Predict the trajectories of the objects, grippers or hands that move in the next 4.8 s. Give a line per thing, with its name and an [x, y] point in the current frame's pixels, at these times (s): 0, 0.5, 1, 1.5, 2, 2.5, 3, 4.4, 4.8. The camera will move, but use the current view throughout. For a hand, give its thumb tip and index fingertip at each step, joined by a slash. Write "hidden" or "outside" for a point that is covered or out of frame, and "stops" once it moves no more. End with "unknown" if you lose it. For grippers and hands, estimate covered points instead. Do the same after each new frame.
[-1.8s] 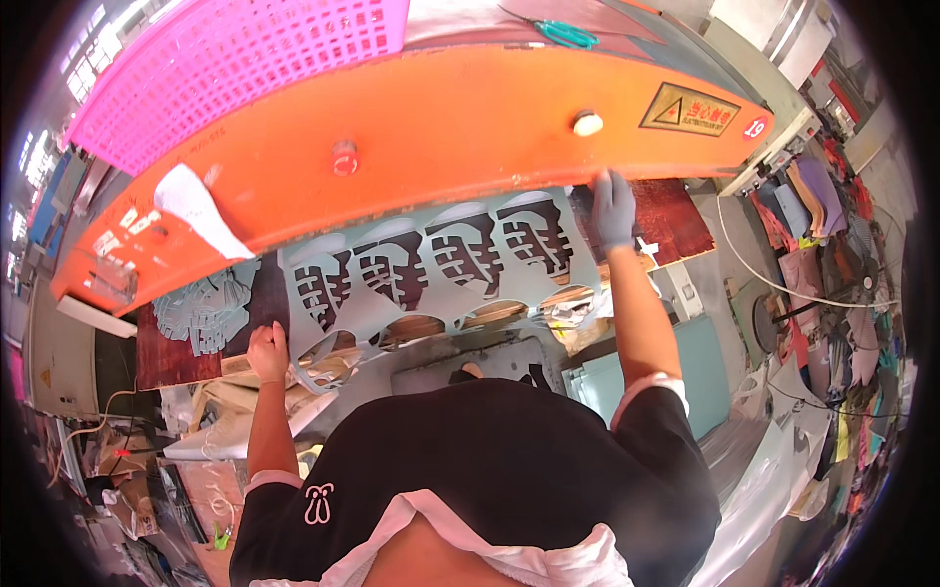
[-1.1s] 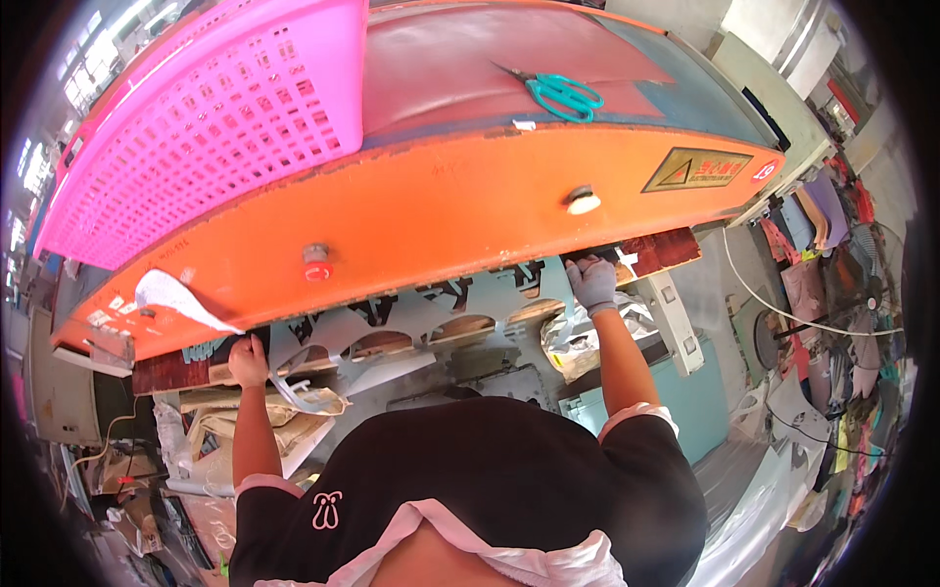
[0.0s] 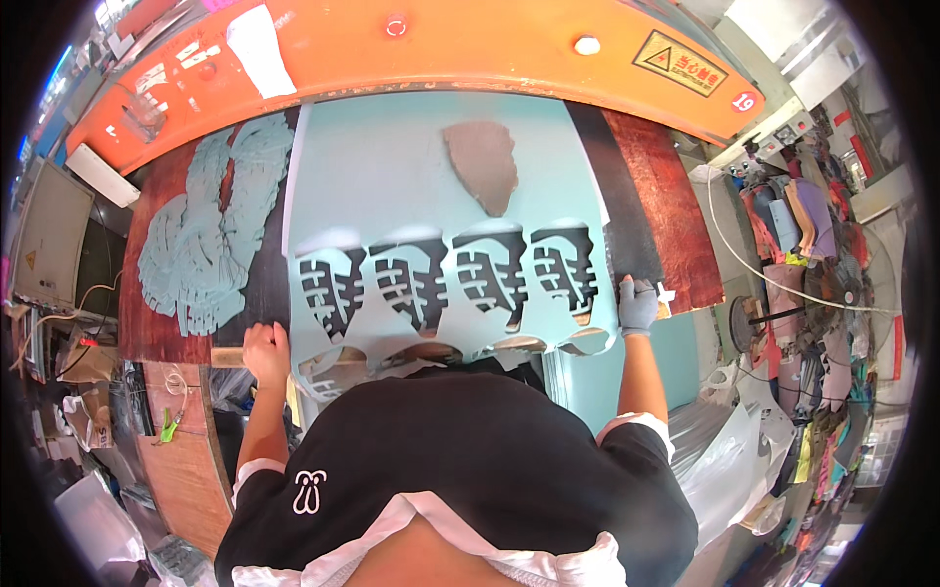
red sliding cutting board with black mat: [433, 220] [445, 252] [445, 252] [445, 252] [447, 254] [439, 255] [425, 305] [442, 360] [446, 386]
grey-brown cutting die: [482, 164] [481, 208] [549, 209] [551, 217] [537, 210] [537, 210] [537, 210] [537, 210] [569, 307]
left hand: [277, 320]/[274, 340] [375, 326]/[366, 297] [374, 330]/[367, 300] [372, 332]/[364, 303] [292, 371]/[280, 355] [275, 385]/[275, 400] [267, 387]/[270, 399] [319, 524]/[316, 530] [348, 566]/[347, 573]
right hand: [624, 273]/[623, 282] [462, 244]/[491, 202] [539, 235]/[558, 197] [582, 217]/[597, 197] [636, 342]/[643, 340] [631, 332]/[632, 336] [655, 299]/[646, 296] [638, 461]/[641, 463] [589, 461]/[625, 427]

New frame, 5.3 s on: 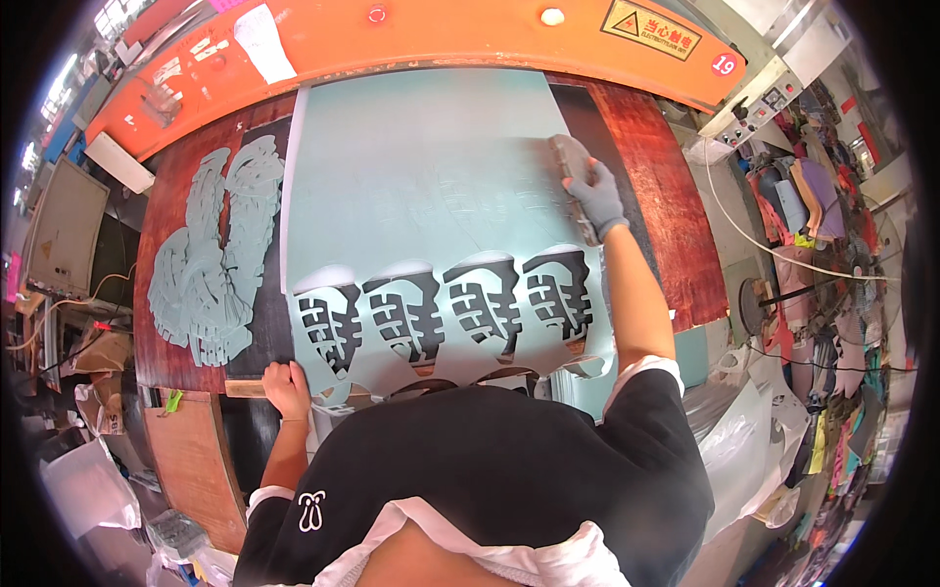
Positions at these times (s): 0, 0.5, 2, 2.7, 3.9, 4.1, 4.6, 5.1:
teal sheet with cutouts: [438, 227] [438, 227] [438, 227] [446, 213] [450, 212] [450, 208] [448, 215] [465, 217]
grey-brown cutting die: [576, 182] [630, 236] [683, 234] stops
bunch of teal cut shoe pieces: hidden hidden [338, 229] [382, 124] [420, 201] [428, 207] [461, 68] [505, 58]
left hand: [293, 364]/[293, 379] [279, 339]/[278, 343] [339, 280]/[362, 284] [343, 285]/[359, 278] [422, 255]/[452, 258] [425, 260]/[459, 263] [436, 261]/[465, 267] [420, 277]/[447, 286]
right hand: [566, 185]/[588, 164] [614, 263]/[639, 241] [411, 252]/[396, 212] [414, 87]/[409, 96] [447, 243]/[438, 232] [447, 217]/[448, 211] [482, 32]/[479, 45] [549, 41]/[548, 46]

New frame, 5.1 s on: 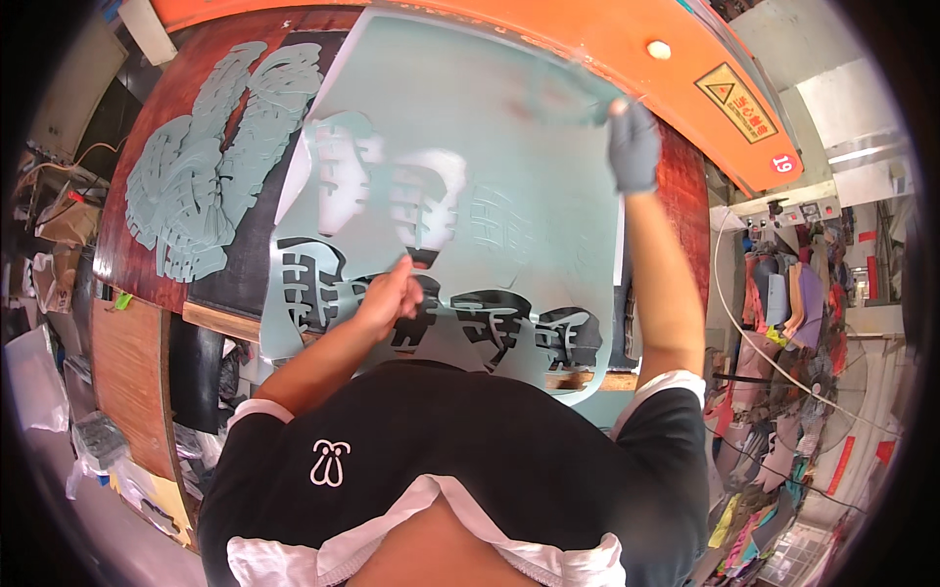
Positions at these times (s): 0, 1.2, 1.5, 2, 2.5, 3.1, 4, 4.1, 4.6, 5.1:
teal sheet with cutouts: [463, 205] [467, 205] [464, 202] [470, 192] [478, 204] [480, 212] [478, 194] [463, 190] stops
bunch of teal cut shoe pieces: [566, 100] [510, 214] [510, 212] [577, 101] [595, 223] [588, 244] [625, 175] [642, 154] [689, 167] [601, 288]
left hand: [404, 262]/[424, 274] [493, 280]/[508, 300] [494, 282]/[515, 291] [493, 289]/[512, 296] [491, 291]/[508, 318] [559, 294]/[566, 311] [566, 279]/[576, 250] [554, 283]/[566, 254] [549, 280]/[560, 250] [600, 279]/[597, 217]
right hand: [614, 107]/[611, 106] [517, 286]/[509, 256] [519, 269]/[519, 247] [633, 73]/[629, 75] [607, 256]/[604, 245] [594, 284]/[589, 271] [662, 162]/[649, 163] [683, 149]/[672, 153] [731, 157]/[715, 159] [646, 244]/[616, 237]

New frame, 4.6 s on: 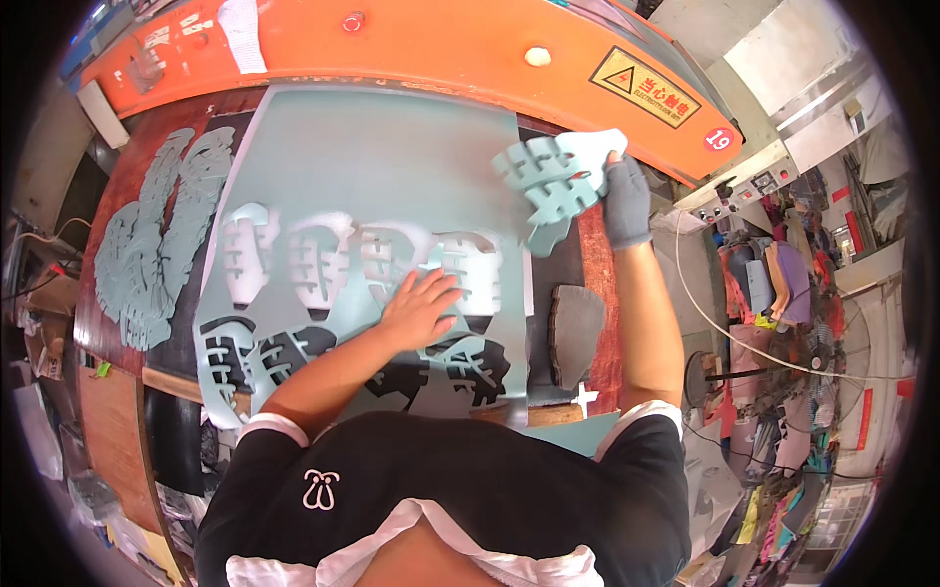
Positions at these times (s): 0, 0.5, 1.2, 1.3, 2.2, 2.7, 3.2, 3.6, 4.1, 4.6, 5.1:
teal sheet with cutouts: [374, 257] [374, 257] [374, 257] [374, 257] [374, 257] [373, 264] [364, 280] [377, 291] [354, 282] stops
bunch of teal cut shoe pieces: [558, 179] [429, 329] [116, 193] [117, 187] [129, 270] stops
left hand: [449, 322]/[457, 292] [440, 322]/[421, 264] [134, 347]/[138, 338] [132, 347]/[137, 339] [126, 339]/[122, 332] [205, 346]/[221, 346] [199, 406]/[207, 426] [221, 418]/[216, 410] [187, 408]/[180, 390] [238, 278]/[229, 232] [248, 270]/[240, 227]
right hand: [614, 153]/[598, 160] [466, 281]/[450, 278] [117, 179]/[125, 165] [122, 189]/[128, 175] [165, 289]/[153, 265] [554, 344]/[576, 349] [553, 437]/[547, 444] [566, 420]/[563, 425] [552, 293]/[546, 304] [543, 294]/[549, 305] [577, 319]/[621, 311]

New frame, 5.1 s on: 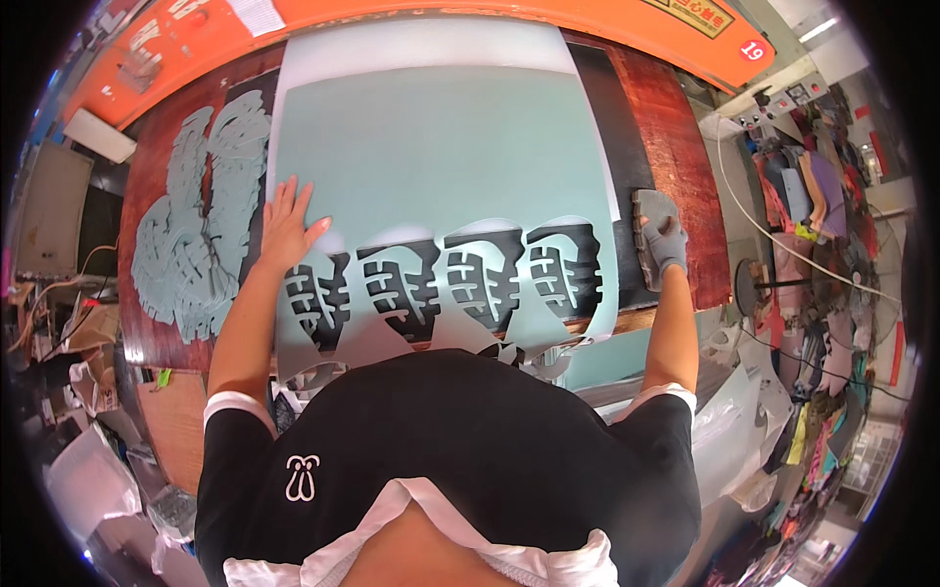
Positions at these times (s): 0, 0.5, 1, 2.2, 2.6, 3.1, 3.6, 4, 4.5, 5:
red sliding cutting board with black mat: [426, 176] [426, 176] [426, 176] [426, 176] [426, 176] [393, 185] [406, 183] [421, 194] [419, 226] [404, 222]
grey-brown cutting die: [655, 232] [661, 226] [404, 161] [306, 160] [305, 163] [297, 166] stops
left hand: [327, 224]/[308, 186] [285, 261]/[282, 242] [297, 273]/[295, 251] [293, 113]/[303, 105] [290, 114]/[304, 110] [277, 327]/[274, 313] [283, 326]/[281, 328] [279, 306]/[274, 318] [270, 302]/[267, 314] [273, 294]/[268, 308]
right hand: [638, 221]/[674, 213] [645, 217]/[668, 201] [404, 152]/[439, 121] [343, 228]/[342, 170] [339, 233]/[339, 177] [548, 300]/[568, 289] [563, 284]/[581, 271] [624, 219]/[620, 206] [598, 238]/[602, 237] [601, 233]/[603, 236]

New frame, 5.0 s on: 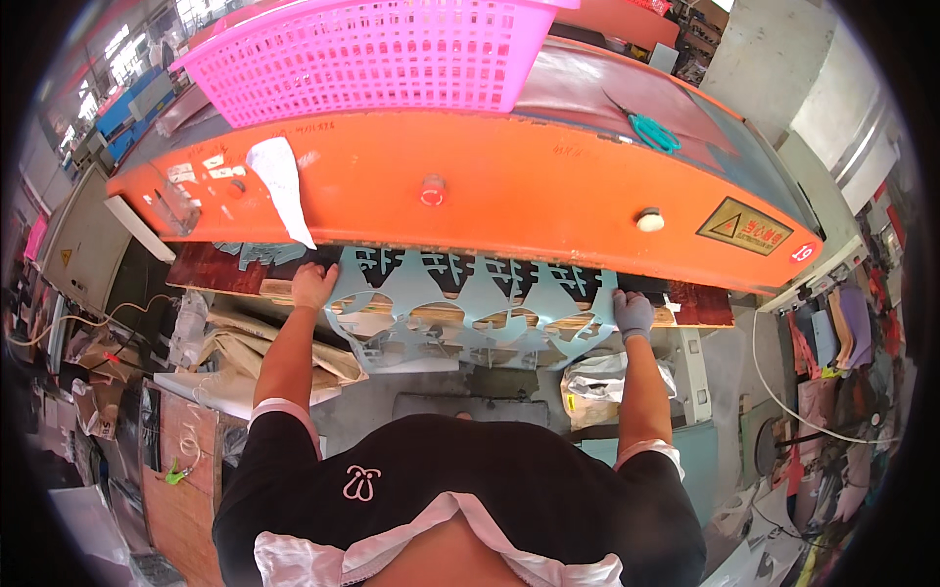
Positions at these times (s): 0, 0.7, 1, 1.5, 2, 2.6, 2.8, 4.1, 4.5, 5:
red sliding cutting board with black mat: [455, 282] [428, 366] [418, 384] [418, 384] [418, 384] [418, 384] [418, 384] [444, 475] [444, 457] [434, 459]
grey-brown cutting die: [409, 171] [409, 171] [409, 171] [398, 337] [476, 335] [471, 349] [467, 354] hidden hidden hidden
left hand: [334, 268]/[321, 283] [307, 452]/[297, 464] [310, 477]/[301, 481] [332, 410]/[327, 390] [329, 409]/[330, 391] [324, 405]/[325, 387] [321, 406]/[320, 387] [286, 470]/[283, 476] [275, 450]/[273, 456] [285, 479]/[279, 487]
right hand: [619, 293]/[622, 304] [642, 455]/[640, 463] [631, 467]/[643, 463] [335, 387]/[369, 350] [406, 383]/[436, 344] [406, 398]/[437, 362] [441, 405]/[473, 372] [642, 499]/[641, 488] [625, 463]/[628, 465] [626, 495]/[624, 492]

